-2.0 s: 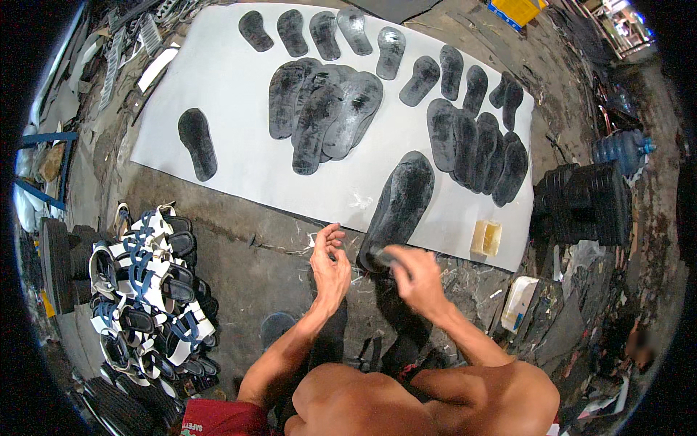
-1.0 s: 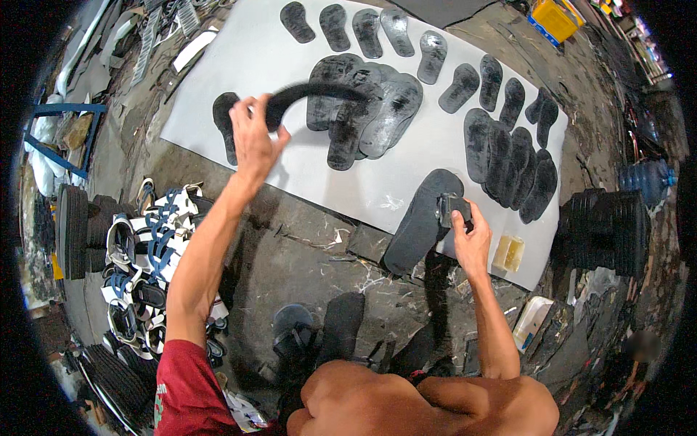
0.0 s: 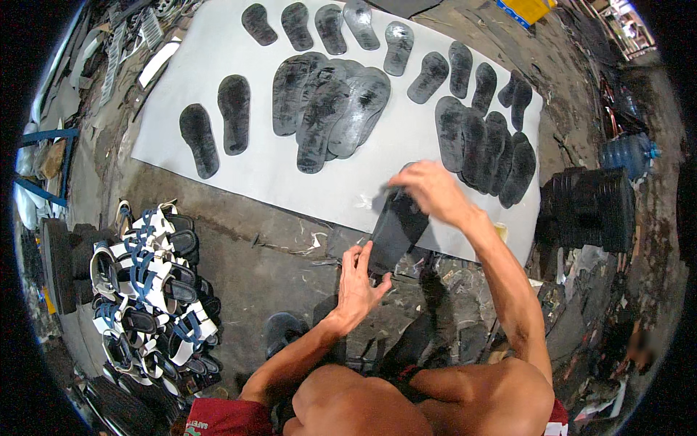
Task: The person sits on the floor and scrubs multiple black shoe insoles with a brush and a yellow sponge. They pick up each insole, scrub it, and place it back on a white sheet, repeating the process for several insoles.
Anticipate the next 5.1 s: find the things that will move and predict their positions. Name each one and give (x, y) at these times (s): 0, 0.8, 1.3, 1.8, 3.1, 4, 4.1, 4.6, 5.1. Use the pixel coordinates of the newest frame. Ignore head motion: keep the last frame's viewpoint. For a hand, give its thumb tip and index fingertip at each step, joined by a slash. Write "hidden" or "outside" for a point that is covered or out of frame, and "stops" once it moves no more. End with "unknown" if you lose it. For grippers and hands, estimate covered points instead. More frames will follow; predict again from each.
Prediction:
small dark flat brush: (394, 187) (389, 265) (411, 175) (407, 243) (428, 198) (432, 203) (426, 203) (442, 177) (437, 181)
black shoe insole: (396, 227) (407, 209) (402, 210) (402, 210) (364, 127) (286, 114) (259, 138) (257, 154) (257, 154)
left hand: (389, 276)/(370, 240) (368, 265)/(374, 233) (392, 262)/(376, 227) (356, 250)/(354, 220) (331, 147)/(346, 99) (290, 149)/(261, 124) (271, 167)/(239, 154) (403, 270)/(375, 229) (395, 271)/(374, 239)
right hand: (413, 195)/(396, 187) (408, 271)/(402, 252) (422, 188)/(407, 174) (418, 254)/(417, 235) (431, 205)/(433, 188) (434, 211)/(437, 196) (430, 209)/(434, 194) (439, 178)/(446, 172) (438, 182)/(444, 175)

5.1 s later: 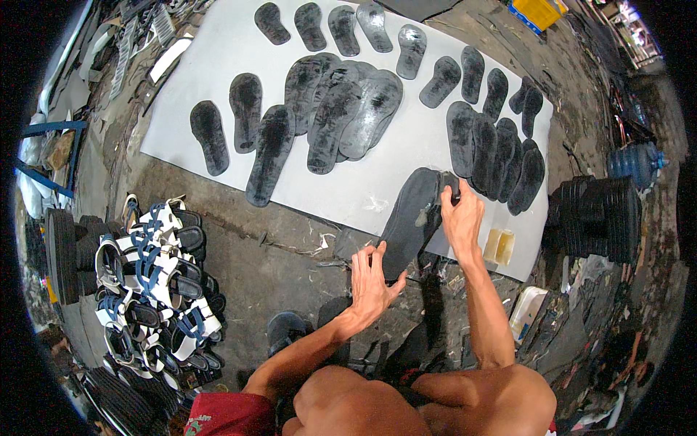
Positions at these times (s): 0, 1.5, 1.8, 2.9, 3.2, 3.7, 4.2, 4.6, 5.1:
small dark flat brush: (448, 186) (440, 189) (400, 195) (470, 222) (460, 219) (446, 193) (453, 190) (390, 197) (442, 174)
black shoe insole: (411, 221) (416, 214) (410, 218) (416, 206) (322, 184) (282, 191) stops
left hand: (403, 275)/(383, 242) (398, 272)/(388, 232) (400, 266)/(387, 229) (395, 254)/(382, 214) (313, 239)/(292, 210) (387, 267)/(366, 232) (403, 272)/(387, 238) (398, 278)/(396, 245) (403, 266)/(402, 232)
right hand: (448, 187)/(455, 181) (441, 199)/(440, 182) (418, 201)/(402, 191) (477, 226)/(477, 212) (465, 221)/(465, 210) (450, 192)/(456, 185) (453, 187)/(459, 179) (415, 194)/(401, 184) (451, 188)/(445, 169)

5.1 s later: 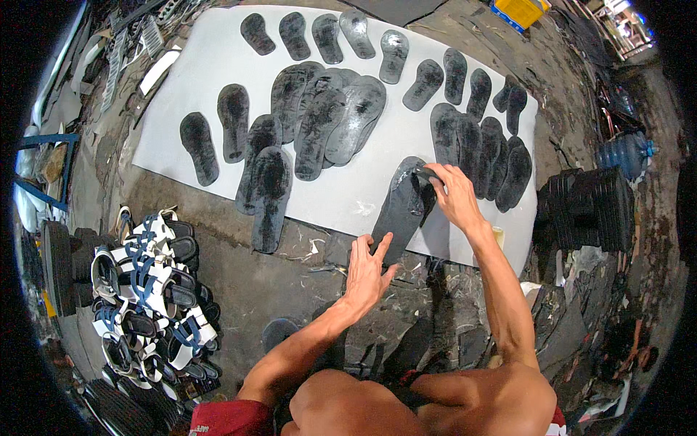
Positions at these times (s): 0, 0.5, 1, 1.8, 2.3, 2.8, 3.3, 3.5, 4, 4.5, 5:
small dark flat brush: (426, 174) (417, 212) (424, 175) (463, 217) (448, 218) (432, 195) (439, 182) (439, 184) (384, 205) (434, 176) (415, 222)
black shoe insole: (402, 211) (397, 213) (404, 211) (404, 208) (264, 122) (173, 162) stops
black shoe insole: hidden hidden hidden hidden (398, 217) (398, 217) (400, 211) (397, 220) (390, 231) (402, 213) (397, 217)
left hand: (392, 267)/(388, 234) (379, 269)/(378, 236) (393, 267)/(385, 234) (394, 259)/(376, 220) (243, 180)/(222, 148) (200, 176)/(176, 182) (401, 260)/(390, 229) (393, 266)/(383, 238) (386, 278)/(384, 245) (390, 267)/(388, 233) (374, 268)/(372, 236)
right hand: (436, 188)/(428, 169) (424, 215)/(425, 203) (430, 186)/(422, 167) (470, 220)/(470, 207) (455, 219)/(453, 208) (440, 193)/(440, 183) (441, 180)/(447, 173) (440, 183)/(444, 176) (406, 200)/(392, 191) (437, 184)/(433, 169) (417, 227)/(418, 214)

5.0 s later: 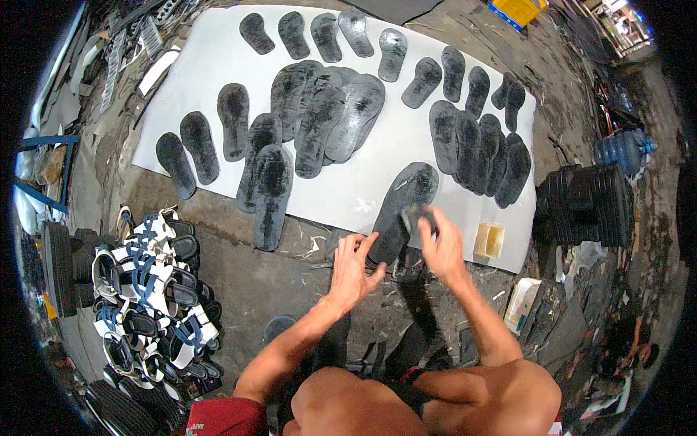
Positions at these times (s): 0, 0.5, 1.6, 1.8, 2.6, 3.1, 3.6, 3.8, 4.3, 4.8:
small dark flat brush: (417, 219) (424, 169) (454, 222) (446, 211) (493, 238) (492, 267) (455, 216) (427, 193) (384, 209) (434, 171)
black shoe insole: (400, 214) (401, 211) (270, 197) (230, 198) stops
left hand: (377, 265)/(375, 233) (389, 258)/(379, 227) (275, 242)/(245, 222) (244, 237)/(214, 227) (392, 260)/(367, 224) (390, 262)/(367, 228) (392, 268)/(372, 230) (389, 269)/(381, 236) (390, 271)/(384, 237) (392, 263)/(385, 229)
right hand: (419, 224)/(420, 211) (428, 180)/(420, 163) (459, 225)/(459, 212) (454, 210)/(454, 199) (495, 239)/(501, 233) (502, 260)/(499, 268) (463, 216)/(458, 212) (431, 190)/(435, 192) (402, 204)/(388, 195) (434, 184)/(431, 168)

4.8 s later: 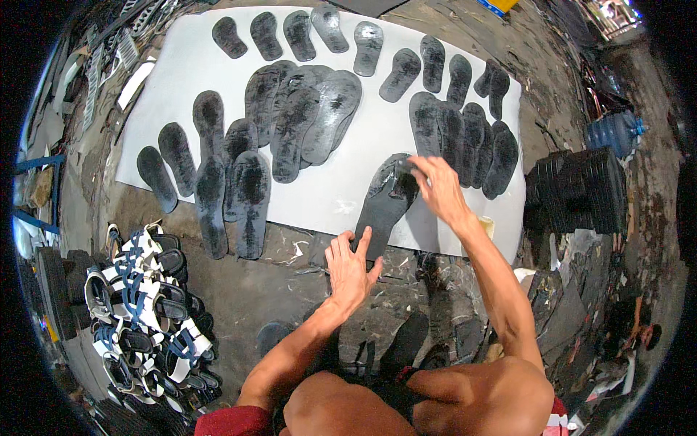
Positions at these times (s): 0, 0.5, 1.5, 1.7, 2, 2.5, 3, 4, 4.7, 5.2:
small dark flat brush: (413, 167) (394, 217) (417, 227) (438, 212) (425, 217) (413, 186) (381, 174) (373, 256) (385, 195) (433, 208)
black shoe insole: (384, 207) (376, 210) (378, 211) (380, 208) (321, 208) (252, 234) stops
left hand: (377, 263)/(366, 230) (361, 264)/(351, 232) (360, 256)/(339, 226) (378, 256)/(353, 218) (315, 257)/(294, 229) (367, 271)/(348, 241) (380, 267)/(368, 243) (351, 270)/(352, 242) (357, 267)/(348, 244) (377, 258)/(353, 225)
right hand: (414, 180)/(409, 164) (400, 224)/(400, 209) (419, 234)/(419, 219) (445, 217)/(443, 204) (433, 217)/(430, 206) (419, 182)/(423, 177) (392, 182)/(384, 170) (393, 260)/(389, 243) (394, 209)/(384, 191) (440, 213)/(438, 201)

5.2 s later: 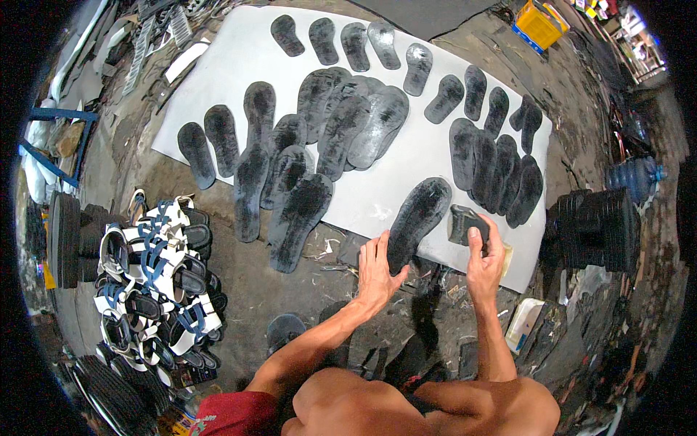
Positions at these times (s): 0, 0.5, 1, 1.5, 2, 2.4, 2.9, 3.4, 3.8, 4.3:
small dark flat brush: (466, 226) (457, 236) (452, 201) (449, 188) (428, 221) (413, 235) (413, 199) (396, 230) (462, 234) (457, 240)
black shoe insole: (416, 222) (313, 223) (252, 232) stops
black shoe insole: hidden (413, 228) (413, 228) (418, 224) (413, 226) (413, 228) (412, 230) (412, 223) (417, 225) (402, 214)
left hand: (404, 267)/(387, 232) (296, 271)/(279, 251) (304, 277)/(279, 256) (404, 274)/(398, 241) (400, 274)/(394, 240) (380, 278)/(382, 249) (398, 279)/(383, 248) (370, 272)/(368, 246) (403, 270)/(387, 235) (362, 257)/(363, 223)
right hand: (472, 231)/(472, 220) (464, 236)/(463, 226) (460, 200)/(461, 195) (448, 189)/(450, 179) (442, 230)/(435, 213) (428, 251)/(420, 233) (420, 212)/(414, 199) (412, 246)/(405, 227) (469, 235)/(469, 225) (462, 241)/(461, 232)

